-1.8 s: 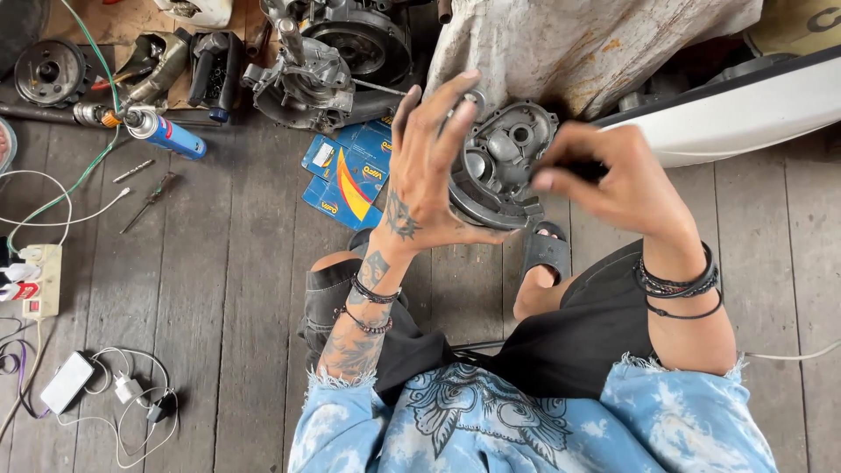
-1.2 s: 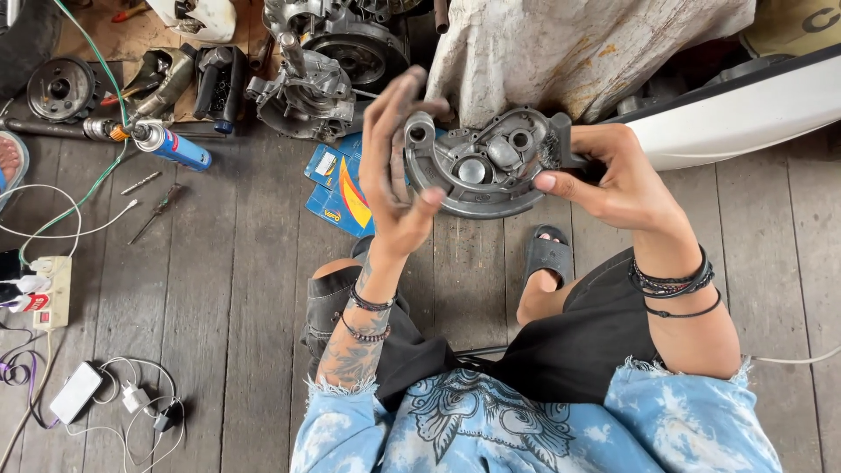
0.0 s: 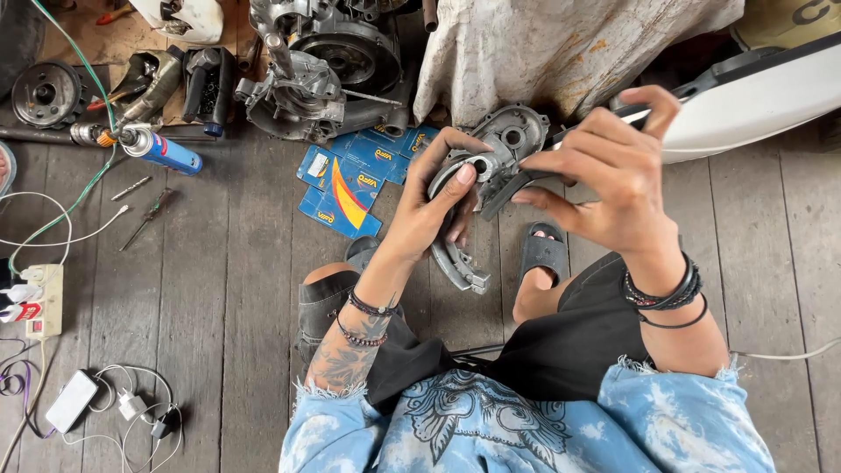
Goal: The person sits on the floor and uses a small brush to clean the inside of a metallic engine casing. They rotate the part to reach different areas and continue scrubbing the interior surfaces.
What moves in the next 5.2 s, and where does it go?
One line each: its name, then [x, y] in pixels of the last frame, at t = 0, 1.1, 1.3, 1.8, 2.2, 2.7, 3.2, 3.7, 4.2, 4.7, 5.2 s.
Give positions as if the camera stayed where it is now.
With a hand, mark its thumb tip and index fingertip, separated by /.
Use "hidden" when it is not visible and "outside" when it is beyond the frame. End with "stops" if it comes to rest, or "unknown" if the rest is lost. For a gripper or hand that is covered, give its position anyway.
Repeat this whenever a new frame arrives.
curved metal brake shoe: [442, 230] [445, 210] [445, 213] [462, 218] [476, 206] [444, 203] [440, 236] [431, 240] [434, 242] [432, 241] [431, 251]
black-handled small brush: [565, 155] [551, 190] [550, 184] [573, 161] [565, 169] [555, 159] [539, 161] [555, 151] [587, 146] [587, 147] [636, 110]
left hand: [472, 165]/[485, 159] [487, 220]/[470, 186] [489, 217]/[472, 192] [478, 198]/[486, 191] [478, 217]/[484, 179] [467, 186]/[452, 173] [465, 157]/[493, 139] [468, 158]/[489, 144] [470, 158]/[496, 159] [469, 156]/[495, 155] [459, 157]/[495, 161]
right hand: [509, 191]/[525, 166] [524, 192]/[523, 182] [524, 190]/[522, 176] [514, 232]/[535, 180] [485, 245]/[519, 191] [522, 165]/[527, 160] [498, 190]/[508, 162] [505, 172]/[529, 153] [499, 189]/[520, 168] [496, 190]/[516, 169] [556, 124]/[581, 108]

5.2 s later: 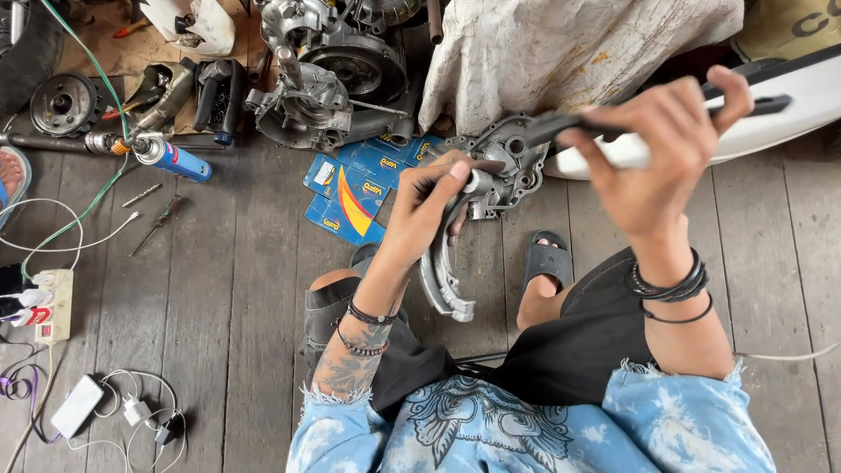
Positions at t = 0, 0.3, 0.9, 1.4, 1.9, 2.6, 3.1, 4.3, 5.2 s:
curved metal brake shoe: [438, 256] [435, 239] [435, 233] [440, 238] [439, 234] [438, 240] [435, 239] [440, 243] [449, 245]
black-handled small brush: [637, 120] [609, 132] [547, 164] [557, 162] [547, 170] [550, 172] [554, 169] [568, 168] [558, 163]
left hand: [465, 165]/[500, 168] [458, 153]/[500, 153] [452, 147]/[460, 193] [461, 148]/[487, 162] [457, 151]/[475, 157] [467, 152]/[481, 150] [463, 155]/[478, 150] [472, 164]/[484, 153] [474, 164]/[482, 152]
right hand: [560, 133]/[583, 118] [574, 137]/[584, 130] [478, 180]/[500, 170] [489, 172]/[513, 169] [478, 184]/[501, 179] [474, 190]/[498, 185] [477, 193]/[502, 186] [494, 191]/[512, 185] [527, 164]/[537, 140]

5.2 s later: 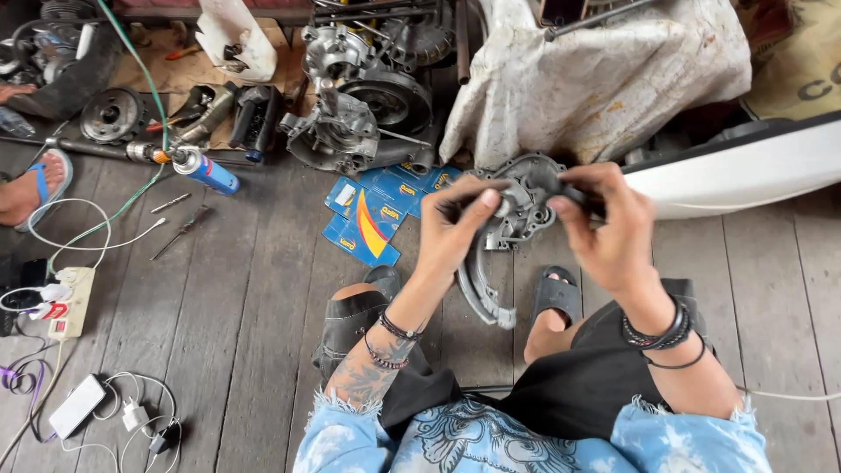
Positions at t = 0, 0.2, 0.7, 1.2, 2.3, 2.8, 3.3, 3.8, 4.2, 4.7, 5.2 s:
curved metal brake shoe: [473, 265] [474, 245] [477, 230] [482, 225] [462, 246] [475, 261] [477, 264] [473, 267] [470, 265] stops
black-handled small brush: [578, 197] [538, 215] [544, 229] [546, 232] [545, 210] [581, 189] [579, 199] [576, 206] [594, 196] [597, 192] [604, 192]
left hand: [501, 193]/[509, 183] [482, 202]/[476, 168] [505, 231]/[479, 179] [497, 222]/[475, 175] [457, 170]/[483, 176] [485, 177]/[503, 188] [484, 182]/[488, 201] [488, 186]/[495, 181] [484, 186]/[493, 175] [499, 189]/[517, 174] [495, 188]/[517, 171]
right hand: [549, 196]/[559, 176] [512, 219]/[518, 208] [522, 221]/[528, 222] [517, 224]/[524, 225] [529, 218]/[522, 203] [508, 226]/[537, 197] [494, 230]/[523, 209] [487, 235]/[516, 219] [507, 217]/[538, 203] [510, 226]/[539, 205] [506, 227]/[534, 212]

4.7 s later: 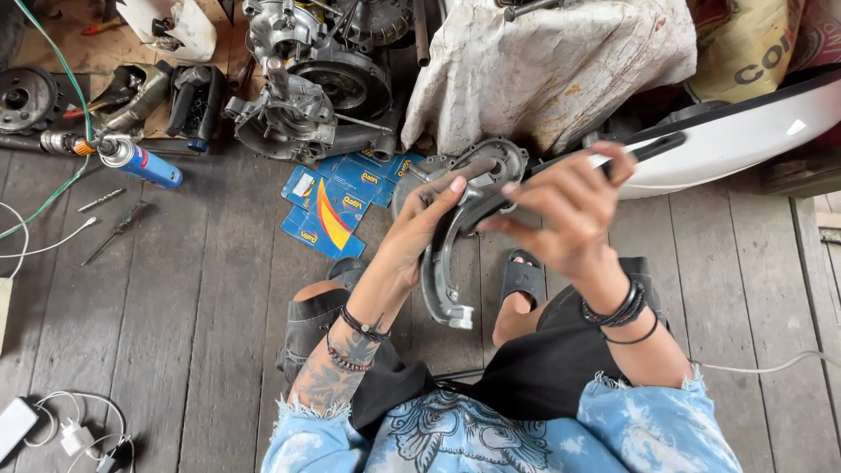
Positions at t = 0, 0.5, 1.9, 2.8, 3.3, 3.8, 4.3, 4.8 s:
curved metal brake shoe: [435, 263] [436, 257] [432, 213] [475, 215] [503, 211] [549, 173] [485, 149] [480, 181]
black-handled small brush: [565, 179] [572, 179] [522, 189] [579, 188] [618, 190] [644, 189] [581, 146] [550, 168]
left hand: [466, 178]/[484, 162] [463, 178]/[483, 159] [396, 155]/[397, 133] [399, 196]/[526, 167] [427, 242]/[528, 140] [499, 228]/[557, 111] [437, 207]/[501, 111] [451, 288]/[505, 125]
right hand: [479, 217]/[508, 195] [475, 219]/[503, 202] [486, 208]/[488, 190] [535, 180]/[534, 174] [619, 204]/[595, 180] [560, 190]/[571, 185] [522, 153]/[542, 148] [493, 183]/[529, 171]

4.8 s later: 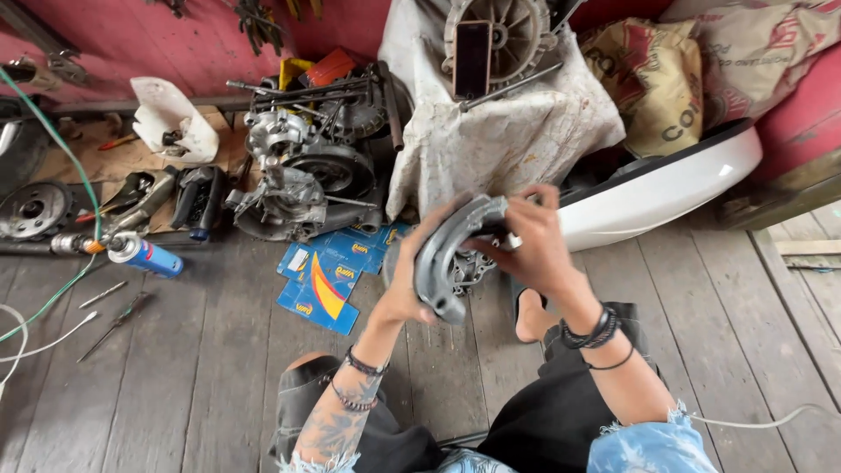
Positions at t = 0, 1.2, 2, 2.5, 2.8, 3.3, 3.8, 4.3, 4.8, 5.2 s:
curved metal brake shoe: [444, 242] [438, 234] [442, 233] [444, 226] [440, 226] [433, 219] [425, 219] [430, 221] [426, 224] [424, 224]
black-handled small brush: [506, 226] [507, 229] [510, 238] [492, 247] [480, 254] [489, 241] [473, 253] [518, 195] [515, 202] [523, 203]
left hand: [429, 334]/[460, 197] [421, 315]/[462, 196] [408, 307]/[467, 199] [397, 272]/[463, 201] [394, 277]/[461, 195] [388, 261]/[451, 191] [390, 266]/[438, 186] [435, 278]/[442, 189] [418, 270]/[445, 191] [409, 271]/[441, 190]
right hand: [461, 242]/[489, 230] [455, 249]/[488, 235] [450, 249]/[481, 244] [442, 259]/[469, 250] [443, 260]/[465, 261] [448, 244]/[459, 242] [439, 254]/[454, 259] [482, 208]/[497, 206] [474, 216]/[486, 211] [473, 216]/[491, 212]

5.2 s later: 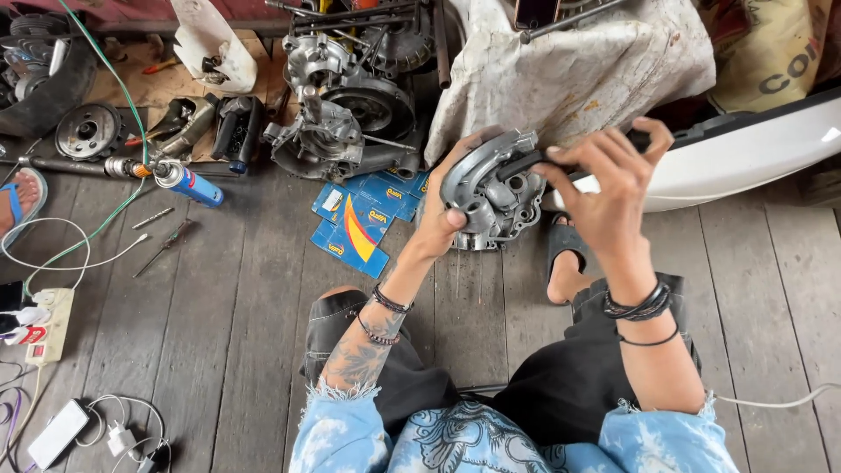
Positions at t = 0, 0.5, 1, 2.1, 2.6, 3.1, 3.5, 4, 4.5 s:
curved metal brake shoe: [476, 167] [462, 183] [486, 210] [465, 158] [474, 177] [467, 182] [467, 204] [470, 157] [476, 166]
black-handled small brush: [591, 152] [652, 140] [572, 181] [520, 226] [519, 220] [528, 220] [542, 194] [536, 185] [532, 188]
left hand: [456, 218]/[497, 129] [497, 260]/[465, 108] [521, 288]/[498, 134] [498, 202]/[462, 111] [512, 220]/[483, 123] [503, 242]/[475, 122] [493, 276]/[495, 145] [437, 202]/[487, 124] [450, 158]/[501, 127]
right hand: [530, 163]/[550, 160] [634, 127]/[647, 126] [499, 219]/[529, 199] [496, 205]/[505, 226] [498, 199]/[502, 210] [505, 223]/[515, 231] [506, 203]/[512, 196] [505, 192]/[509, 185] [490, 210]/[499, 191]

